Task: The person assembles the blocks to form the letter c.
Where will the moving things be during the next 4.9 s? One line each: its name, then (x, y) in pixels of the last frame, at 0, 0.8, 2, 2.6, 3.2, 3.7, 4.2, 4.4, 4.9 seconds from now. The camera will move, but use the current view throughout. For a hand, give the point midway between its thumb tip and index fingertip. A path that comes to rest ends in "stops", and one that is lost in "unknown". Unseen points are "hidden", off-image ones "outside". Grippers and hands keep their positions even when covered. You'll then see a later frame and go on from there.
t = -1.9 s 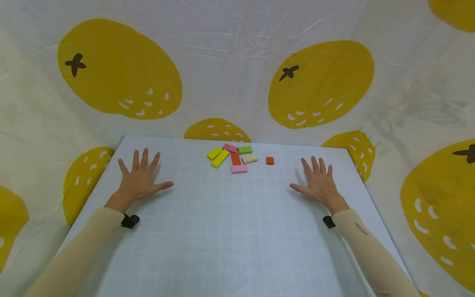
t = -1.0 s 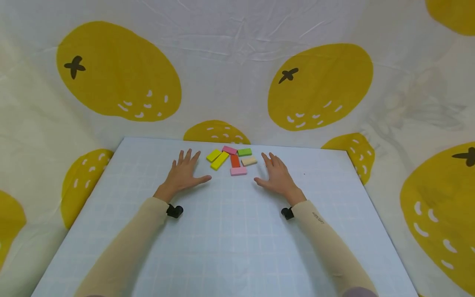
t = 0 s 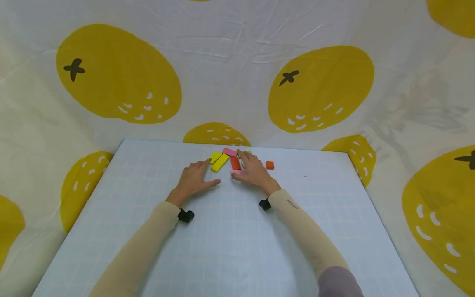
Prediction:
long yellow block: (220, 163) (220, 163) (220, 163) (217, 169) (214, 178) (213, 182) stops
light pink block: (237, 172) (237, 172) (240, 175) (242, 177) stops
left hand: (213, 170) (215, 169) (214, 170) (209, 176) (205, 186) (206, 189) (212, 180) (213, 180) (215, 182)
right hand: (233, 163) (235, 171) (238, 178) (240, 180) stops

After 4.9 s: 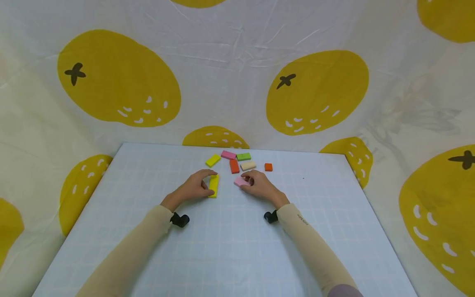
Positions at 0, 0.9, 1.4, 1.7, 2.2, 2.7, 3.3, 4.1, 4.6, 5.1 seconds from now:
light pink block: (242, 182) (241, 188) (239, 194) (237, 197) (234, 201) (229, 206) (225, 210) (224, 212) stops
right hand: (240, 183) (239, 190) (237, 196) (235, 199) (232, 203) (227, 208) (223, 213) (224, 216) stops

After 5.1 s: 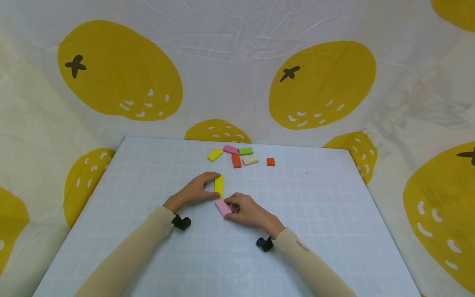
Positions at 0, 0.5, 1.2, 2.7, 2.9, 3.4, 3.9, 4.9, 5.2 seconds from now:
plain wooden block: (250, 161) (250, 161) (250, 161) (250, 161) (250, 160) (249, 163) (248, 167) (245, 181) (243, 186)
right hand: (222, 212) (221, 212) (223, 208) (248, 164) (248, 162) (247, 163) (245, 167) (242, 181) (240, 188)

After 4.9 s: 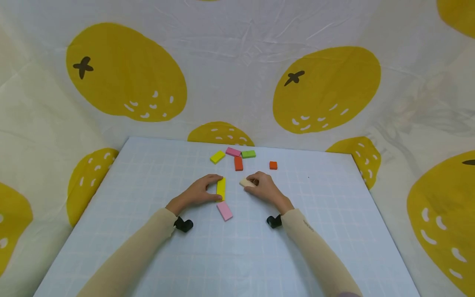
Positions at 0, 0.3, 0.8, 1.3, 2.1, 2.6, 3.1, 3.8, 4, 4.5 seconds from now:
plain wooden block: (247, 184) (246, 189) (243, 200) (244, 207) (244, 218) (241, 221) (239, 224) stops
right hand: (244, 184) (242, 190) (239, 202) (239, 210) (239, 222) (236, 225) (234, 228) stops

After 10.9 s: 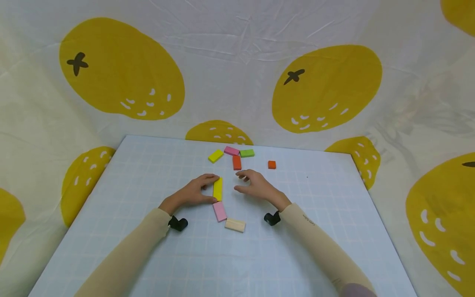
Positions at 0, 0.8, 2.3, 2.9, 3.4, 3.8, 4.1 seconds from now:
red rectangular block: (237, 163) (237, 163) (235, 173) (237, 183) (237, 182) (233, 177) (232, 175)
right hand: (234, 183) (234, 163) (235, 175) (237, 185) (233, 184) (230, 179) (229, 176)

